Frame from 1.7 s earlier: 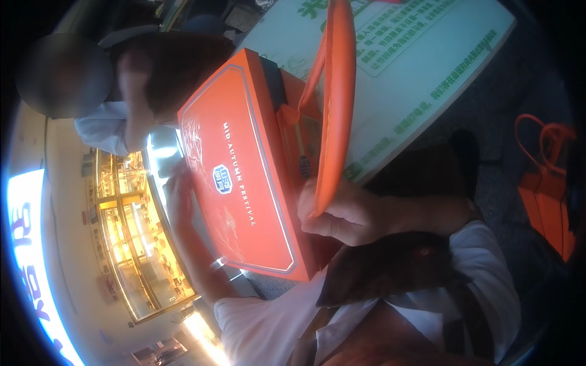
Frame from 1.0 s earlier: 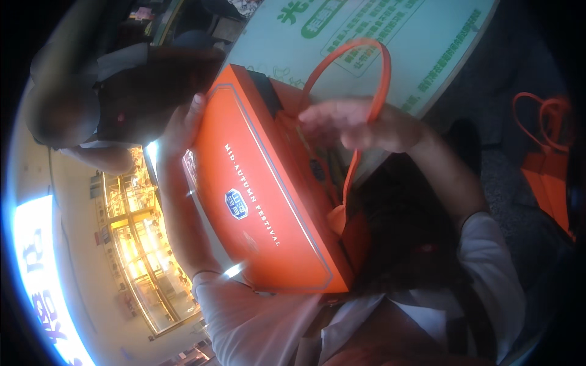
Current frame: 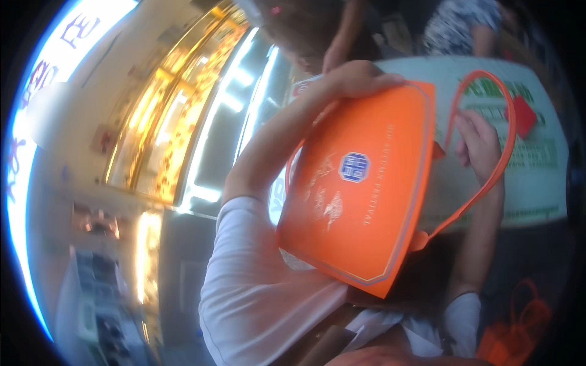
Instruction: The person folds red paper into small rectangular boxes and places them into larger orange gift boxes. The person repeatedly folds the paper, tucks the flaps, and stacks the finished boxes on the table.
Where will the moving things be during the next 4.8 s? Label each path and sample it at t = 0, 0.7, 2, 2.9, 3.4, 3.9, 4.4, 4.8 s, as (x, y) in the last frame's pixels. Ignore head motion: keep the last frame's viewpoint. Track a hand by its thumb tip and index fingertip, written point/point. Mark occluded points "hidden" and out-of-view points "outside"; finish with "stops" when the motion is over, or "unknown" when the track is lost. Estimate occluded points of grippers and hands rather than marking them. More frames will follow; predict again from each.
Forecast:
orange Mid-Autumn Festival gift box: (359, 181) (365, 178) (367, 196) (375, 190) (374, 194) (375, 206) (369, 201) (372, 193)
left hand: (398, 82)/(380, 87) (297, 253)/(294, 193) (316, 264)/(280, 217) (280, 214)/(302, 202) (253, 207)/(248, 184) (323, 203)/(321, 171) (295, 189)/(300, 171) (313, 190)/(316, 168)
right hand: (457, 118)/(451, 118) (433, 98)/(424, 93) (433, 100)/(429, 105) (453, 169)/(452, 154) (418, 260)/(430, 219) (414, 223)/(421, 203) (384, 192)/(405, 157) (367, 191)/(361, 164)

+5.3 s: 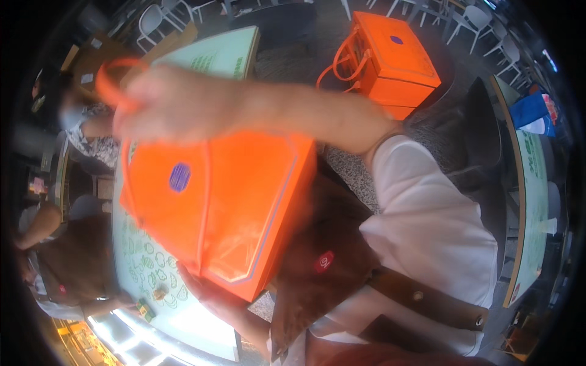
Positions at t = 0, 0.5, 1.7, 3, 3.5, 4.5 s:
orange Mid-Autumn Festival gift box: (215, 197) (380, 40) (404, 32) (398, 31) stops
left hand: (193, 287)/(179, 265) (216, 224)/(206, 204) (138, 274)/(72, 192) (126, 233)/(114, 223) (171, 236)/(168, 231) (176, 234)/(175, 231)
right hand: (123, 129)/(135, 131) outside (398, 23)/(400, 6) (233, 135)/(228, 126) (216, 149)/(213, 144) (211, 126)/(208, 124)

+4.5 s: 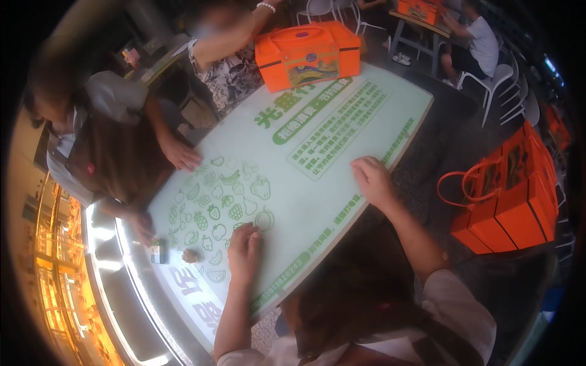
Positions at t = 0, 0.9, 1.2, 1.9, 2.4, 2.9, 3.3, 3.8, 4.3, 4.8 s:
orange gift box with blue inner rim: (309, 57) (309, 57) (309, 57) (309, 57) (309, 57) (309, 57) (278, 96) (223, 156) (235, 179) (228, 190)
stack of flat orange and red box blanks: hidden hidden hidden hidden hidden (291, 74) (291, 74) (291, 74) (291, 74) (258, 161)
left hand: (256, 235)/(256, 230) (257, 236)/(256, 231) (256, 237)/(255, 231) (257, 236)/(256, 231) (257, 237)/(256, 231) (257, 237)/(256, 231) (260, 239)/(259, 234) (260, 241)/(256, 233) (276, 245)/(271, 245) (286, 247)/(275, 246)
right hand: (357, 169)/(356, 164) (370, 153)/(369, 143) (368, 157)/(367, 151) (368, 157)/(367, 152) (369, 157)/(368, 151) (367, 152)/(364, 148) (329, 78)/(329, 73) (259, 171)/(260, 165) (258, 170)/(262, 133) (252, 147)/(262, 131)

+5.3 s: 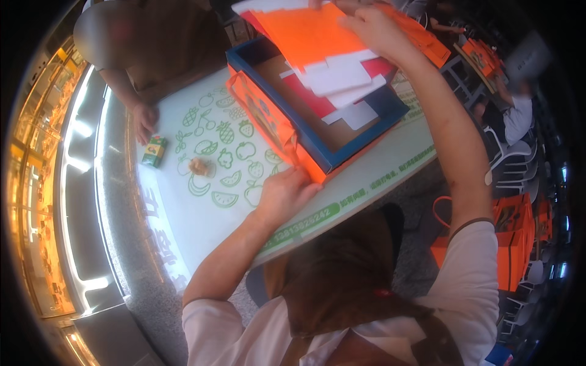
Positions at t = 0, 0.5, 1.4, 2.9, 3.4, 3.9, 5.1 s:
orange gift box with blue inner rim: (313, 108) (310, 107) (313, 104) (309, 89) stops
stack of flat orange and red box blanks: (307, 41) (203, 126) stops
red and white folding paper box: (316, 99) (316, 99) (316, 99) (334, 119) (375, 151) (403, 149) (415, 162)
left hand: (317, 187)/(306, 184) (317, 186)/(306, 184) (316, 180)/(310, 178) (302, 185)/(300, 178) (346, 170)/(344, 170) (396, 170)/(386, 142) (388, 196)/(397, 145)
right hand: (341, 21)/(352, 29) (326, 102)/(339, 83) (354, 77)/(359, 68) (386, 155)/(384, 159) (408, 180)/(410, 163) (410, 184)/(430, 154) (408, 189)/(416, 154)

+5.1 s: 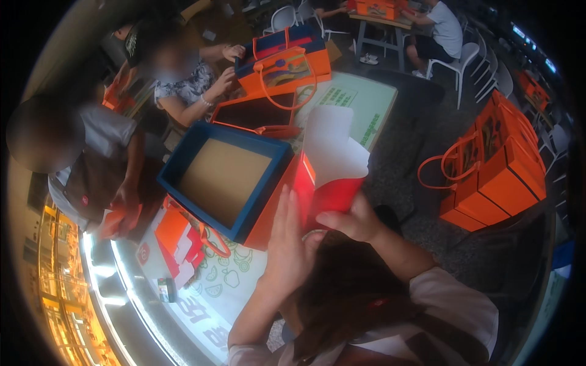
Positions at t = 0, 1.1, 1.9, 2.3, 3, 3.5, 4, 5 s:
red and white folding paper box: (328, 183) (306, 195) (298, 215) (303, 191) (295, 214) (298, 183) (288, 201) (314, 197)
left hand: (321, 230)/(291, 189) (306, 223)/(288, 199) (281, 222)/(278, 210) (301, 220)/(299, 212) (283, 211)/(280, 200) (298, 212)/(299, 206) (269, 207)/(268, 197) (310, 230)/(287, 188)
right hand: (322, 220)/(315, 181) (327, 220)/(322, 188) (334, 203)/(323, 199) (337, 190)/(328, 179) (329, 193)/(320, 186) (329, 192)/(320, 176) (323, 207)/(316, 196) (349, 193)/(337, 141)

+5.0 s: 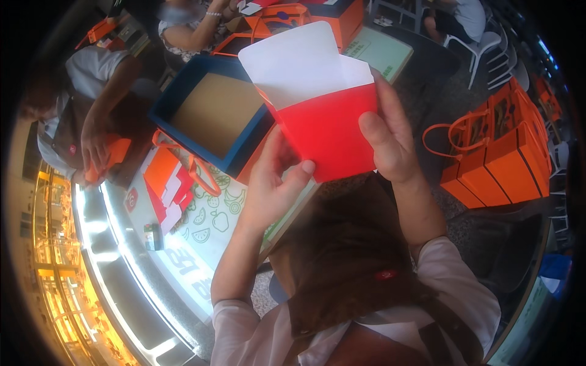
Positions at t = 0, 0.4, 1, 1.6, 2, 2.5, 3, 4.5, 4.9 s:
red and white folding paper box: (325, 124) (298, 144) (302, 148) (303, 158) (307, 165) (317, 164) (321, 163) (326, 175) (316, 181)
left hand: (315, 165)/(292, 117) (291, 155)/(232, 114) (291, 162)/(255, 121) (281, 165)/(262, 132) (283, 160)/(278, 149) (300, 166)/(290, 139) (315, 172)/(296, 143) (314, 177)/(308, 153) (276, 160)/(256, 125)
right hand: (368, 120)/(357, 66) (337, 136)/(329, 89) (330, 144)/(326, 94) (323, 149)/(319, 118) (323, 149)/(322, 132) (339, 137)/(336, 120) (339, 144)/(339, 128) (341, 112)/(337, 110) (320, 134)/(322, 129)

